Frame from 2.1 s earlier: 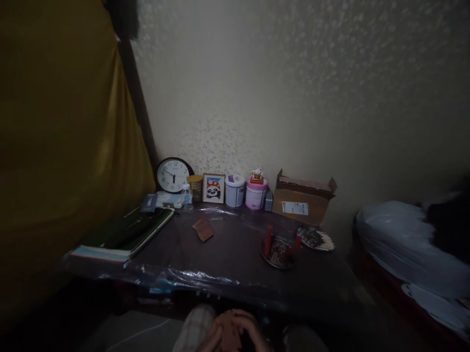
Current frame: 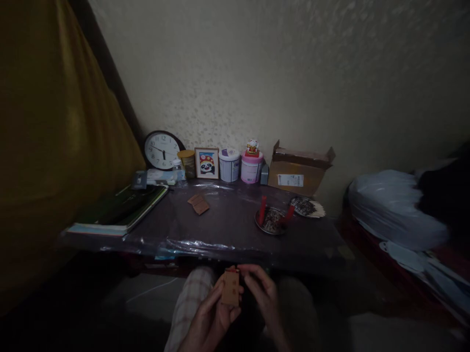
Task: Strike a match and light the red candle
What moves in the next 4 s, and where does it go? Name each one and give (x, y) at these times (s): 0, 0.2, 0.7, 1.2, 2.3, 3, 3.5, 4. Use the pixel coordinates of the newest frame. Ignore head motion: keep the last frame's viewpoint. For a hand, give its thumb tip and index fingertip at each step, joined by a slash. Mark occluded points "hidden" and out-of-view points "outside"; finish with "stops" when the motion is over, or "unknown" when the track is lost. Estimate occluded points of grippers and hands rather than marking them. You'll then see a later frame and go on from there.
brown matchbox: (231, 287) (234, 296) (236, 301) (234, 306) (231, 316) stops
left hand: (224, 283)/(231, 273) (229, 286)/(237, 274) (229, 292)/(240, 282) (229, 295)/(240, 286) (228, 302)/(238, 295) (226, 303)/(238, 296) (226, 303)/(237, 299) (227, 306)/(238, 295)
right hand: (246, 274)/(240, 271) (244, 272)/(241, 278) (244, 276)/(242, 282) (244, 280)/(235, 285) (240, 292)/(240, 299) (241, 295)/(243, 302) (242, 299)/(244, 304) (246, 295)/(248, 304)

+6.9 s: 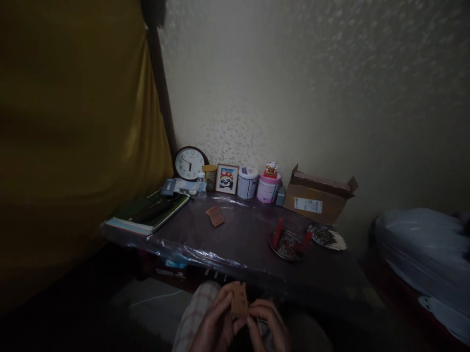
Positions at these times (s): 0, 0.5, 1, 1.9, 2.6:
left hand: (232, 291)/(237, 285) (237, 293)/(240, 286) (235, 292)/(238, 287) (244, 311)/(241, 284) (243, 309)/(241, 287)

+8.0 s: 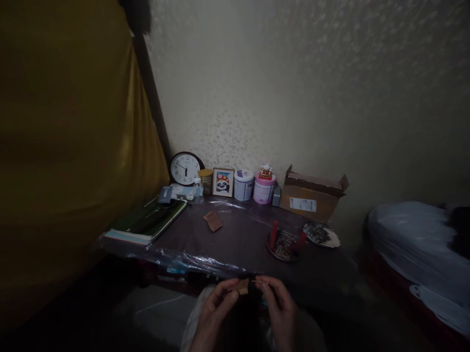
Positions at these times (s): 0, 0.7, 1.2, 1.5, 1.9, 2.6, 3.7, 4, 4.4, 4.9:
brown matchbox: (242, 287) (243, 287) (243, 288) (243, 288) (245, 284) (248, 272) (245, 278) (245, 277) (236, 278) (229, 279)
wooden matchstick: (256, 282) (254, 285) (254, 286) (254, 286) (256, 282) (269, 276) (270, 271) (269, 266) (271, 266) (279, 264)
right hand: (262, 283)/(258, 282) (258, 289)/(253, 287) (260, 289)/(253, 288) (260, 290)/(254, 288) (265, 285)/(258, 284) (274, 283)/(266, 275) (274, 271)/(268, 271) (279, 271)/(274, 271) (282, 268)/(277, 269) (287, 267)/(284, 268)

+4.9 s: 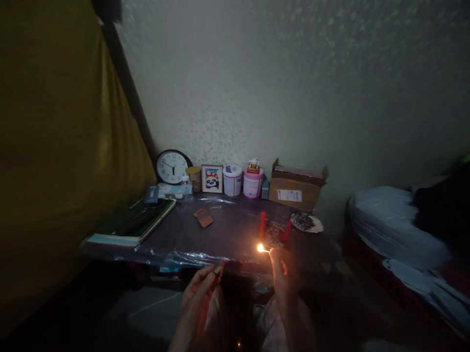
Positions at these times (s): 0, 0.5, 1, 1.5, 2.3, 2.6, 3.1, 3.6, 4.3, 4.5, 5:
wooden matchstick: (266, 250) (267, 247) (269, 244) (270, 241) (270, 238) (269, 236) (269, 232) (269, 230) (272, 221) (273, 219) (273, 215)
right hand: (274, 252)/(271, 253) (276, 250)/(274, 251) (277, 247)/(275, 248) (279, 242)/(277, 243) (277, 240)/(277, 241) (275, 241)/(277, 242) (275, 237)/(277, 236) (275, 234)/(276, 234) (278, 224)/(278, 225) (279, 222)/(279, 223) (279, 217)/(277, 219)

